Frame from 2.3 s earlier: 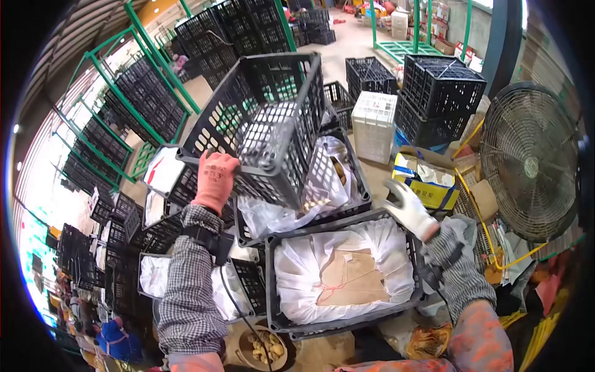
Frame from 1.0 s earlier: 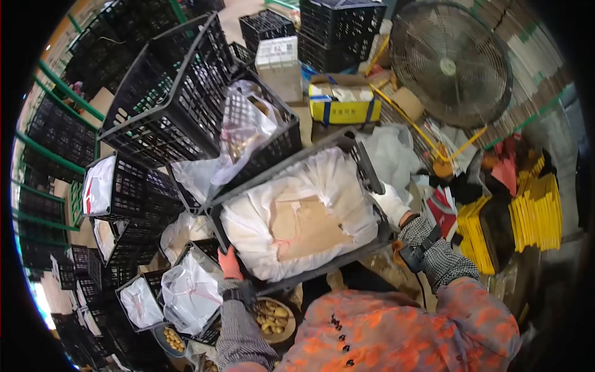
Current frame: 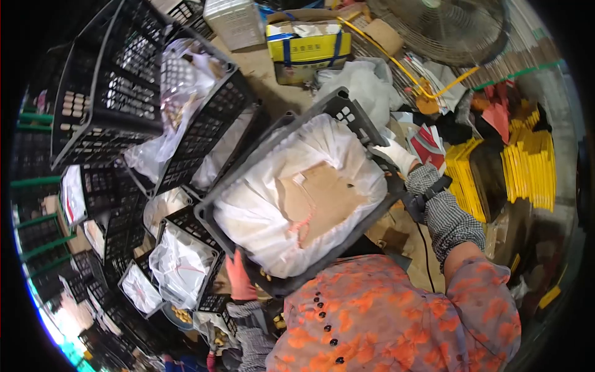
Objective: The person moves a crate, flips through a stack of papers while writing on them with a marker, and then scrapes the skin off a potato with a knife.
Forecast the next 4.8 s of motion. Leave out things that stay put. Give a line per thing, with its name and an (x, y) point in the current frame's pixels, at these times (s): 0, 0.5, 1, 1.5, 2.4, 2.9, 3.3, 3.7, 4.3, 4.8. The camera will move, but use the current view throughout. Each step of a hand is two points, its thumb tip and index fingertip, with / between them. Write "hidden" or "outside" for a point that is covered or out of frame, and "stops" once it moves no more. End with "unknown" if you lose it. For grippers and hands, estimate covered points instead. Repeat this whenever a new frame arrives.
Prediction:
black crate of potatoes: (299, 195) (302, 214) (322, 223) (349, 275) (317, 238) (314, 239) (314, 234) (313, 236) (319, 249) (318, 246)
white crate liner bag: (253, 219) (269, 248) (300, 264) (326, 306) (299, 253) (297, 254) (293, 250) (290, 248) (286, 239) (288, 240)
red string: (299, 226) (307, 244) (336, 260) (357, 306) (320, 248) (317, 248) (314, 245) (312, 249) (310, 257) (321, 259)
brown cardboard sheet with white printed back: (321, 200) (318, 220) (340, 247) (361, 301) (320, 243) (319, 246) (324, 244) (323, 247) (325, 259) (327, 260)
left hand: (237, 248)/(236, 242) (258, 271)/(258, 265) (288, 280)/(281, 275) (314, 317)/(312, 312) (289, 265)/(285, 267) (287, 266)/(285, 265) (304, 276)/(292, 278) (294, 277)/(289, 277) (291, 270)/(281, 271) (347, 261)/(342, 260)
right hand: (370, 149)/(366, 146) (363, 152)/(357, 148) (375, 164)/(381, 169) (404, 234)/(406, 238) (349, 208)/(352, 211) (345, 209)/(348, 212) (344, 208)/(345, 209) (347, 216)/(348, 218) (358, 261)/(356, 257) (370, 264)/(363, 261)

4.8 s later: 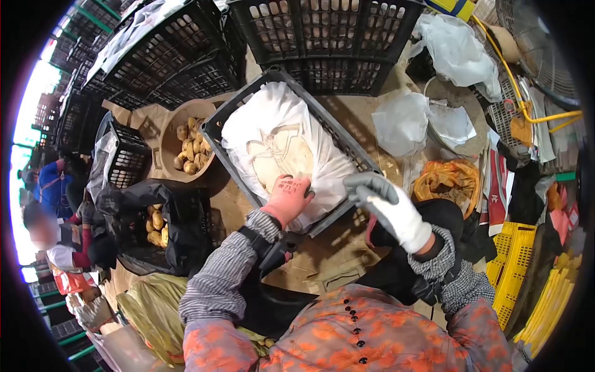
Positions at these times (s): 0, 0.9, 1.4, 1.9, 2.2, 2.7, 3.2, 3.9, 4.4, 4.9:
white crate liner bag: (265, 116) (265, 116) (265, 122) (284, 94) (310, 88) (300, 84) (310, 99) (348, 138) (347, 139) (339, 128)
red string: (277, 153) (319, 121) (343, 206) (310, 162) (310, 162) (262, 120) (230, 93) hidden hidden hidden
left hand: (312, 198)/(305, 191) (323, 240)/(320, 230) (335, 263)/(347, 244) (268, 124)/(252, 105) (213, 89)/(213, 84) (252, 69)/(248, 67) (228, 95)/(221, 86) (319, 243)/(327, 227) (341, 241)/(348, 226) (342, 265)/(344, 248)
right hand: (362, 201)/(351, 184) (346, 121)/(332, 123) (310, 115)/(298, 97) (306, 98)/(310, 60) (325, 68)/(322, 67) (295, 64)/(298, 72) (326, 111)/(328, 120) (388, 168)/(386, 164) (387, 169)/(377, 164) (375, 172)/(370, 172)

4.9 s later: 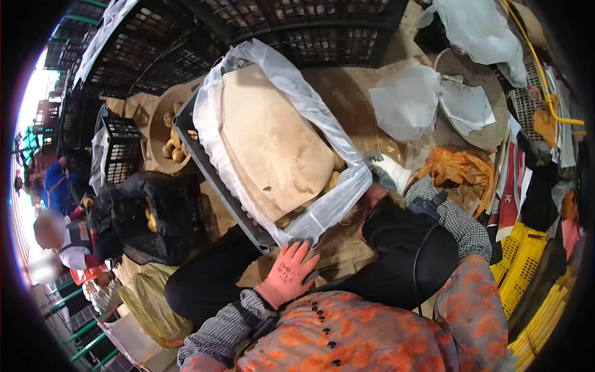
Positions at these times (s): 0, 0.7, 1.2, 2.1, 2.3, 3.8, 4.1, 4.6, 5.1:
brown cardboard sheet with white printed back: (274, 144) (274, 144) (274, 144) (273, 135) (275, 136) (513, 185) (510, 192) stops
left hand: (313, 274)/(317, 257) (328, 241)/(333, 215) (328, 245)/(335, 224) (280, 206)/(277, 176) (270, 218)/(266, 192) (327, 235)/(328, 199) (331, 227)/(331, 198) (330, 232)/(332, 201) (325, 232)/(310, 205)
right hand: (365, 164)/(361, 164) (484, 99)/(474, 101) (373, 187)/(371, 182) (389, 209)/(397, 199) (394, 208)/(401, 199) (508, 213)/(507, 205) (470, 212)/(464, 204) (451, 125)/(456, 123) (445, 83)/(453, 76)

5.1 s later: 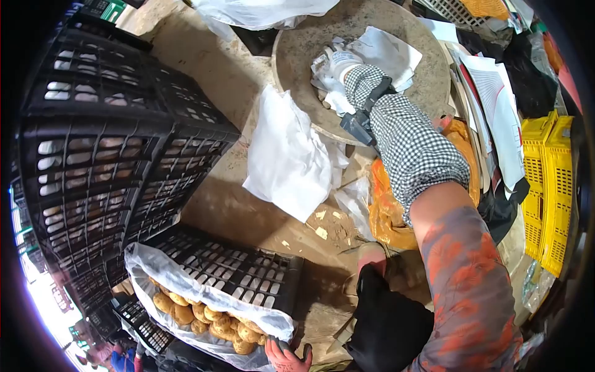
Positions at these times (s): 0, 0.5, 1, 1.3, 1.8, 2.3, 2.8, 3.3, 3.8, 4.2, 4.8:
brown cardboard sheet with white printed back: (497, 112) (497, 112) (499, 111) (484, 100) (480, 94) (514, 120) (423, 182) (394, 182) (400, 184) (427, 191) (432, 195)
stack of red and white papers: (485, 116) (485, 116) (489, 111) (499, 113) (494, 108) (523, 132) (443, 174) (413, 173) (415, 180) (420, 182) (432, 188)
white marker pen: hidden (322, 41) (502, 156) (488, 129) (475, 126) (525, 204) (418, 280) (492, 220) (466, 257) hidden hidden
dirty white paper scraps: (367, 65) (380, 73) stops
left hand: (305, 347)/(276, 339) (302, 346)/(269, 340) (297, 344)/(269, 338) (301, 344)/(270, 337) (301, 344)/(270, 336) (321, 353)/(286, 347) (399, 262)/(400, 246) (368, 255)/(374, 246) (352, 234)/(353, 219) (353, 237)/(347, 220) (382, 190)/(376, 144)
right hand: (322, 70)/(327, 49) (333, 65)/(338, 44) (499, 166)/(505, 150) (483, 143)/(492, 125) (475, 138)/(481, 120) (517, 203)/(526, 190) (419, 281)/(422, 265) (486, 213)/(484, 205) (456, 257)/(455, 252) (448, 272)/(439, 271) (469, 236)/(462, 237)

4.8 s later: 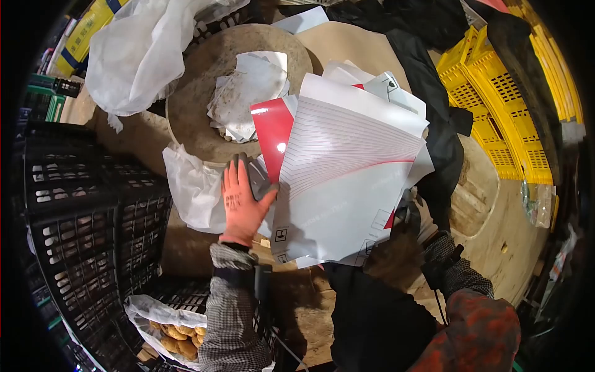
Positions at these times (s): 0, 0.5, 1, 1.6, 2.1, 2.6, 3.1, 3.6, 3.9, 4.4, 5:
brown cardboard sheet with white printed back: (346, 172) (357, 178) (381, 188) outside outside outside (229, 327) (204, 352) stops
stack of red and white papers: (339, 166) (348, 172) (353, 169) outside outside outside (213, 322) (200, 346) stops
glossy ISO9001 printed sheets: (349, 48) (349, 48) (349, 48) (349, 48) (349, 48) (349, 48) (349, 48) (349, 48) (349, 48) (344, 45) (319, 30)
left hand: (271, 189)/(242, 157) (300, 204)/(276, 173) (300, 226)/(299, 199) unknown
right hand: (407, 193)/(402, 197) (406, 163)/(407, 151) (426, 154)/(427, 139) unknown

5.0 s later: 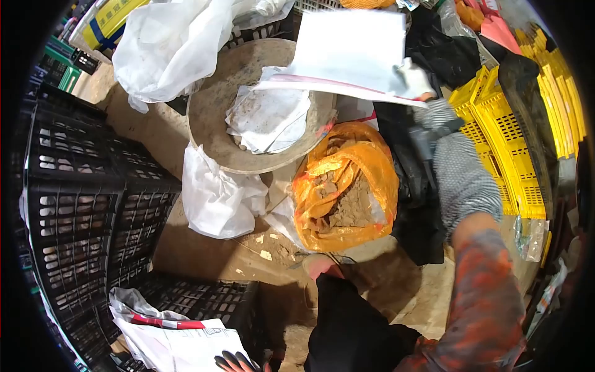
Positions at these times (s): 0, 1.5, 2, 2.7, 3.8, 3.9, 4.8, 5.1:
white marker pen: hidden hidden (152, 322) outside (164, 355) (166, 340) (170, 338) (155, 341)
glossy ISO9001 printed sheets: (344, 56) outside (186, 368) (172, 366) stops
left hand: (266, 361)/(236, 352) outside outside outside outside outside outside outside
right hand: (394, 66)/(401, 65) (124, 359)/(129, 357) (154, 326)/(158, 323) outside (171, 359)/(160, 354) (173, 344)/(161, 340) (177, 343)/(165, 336) (163, 345)/(151, 339)

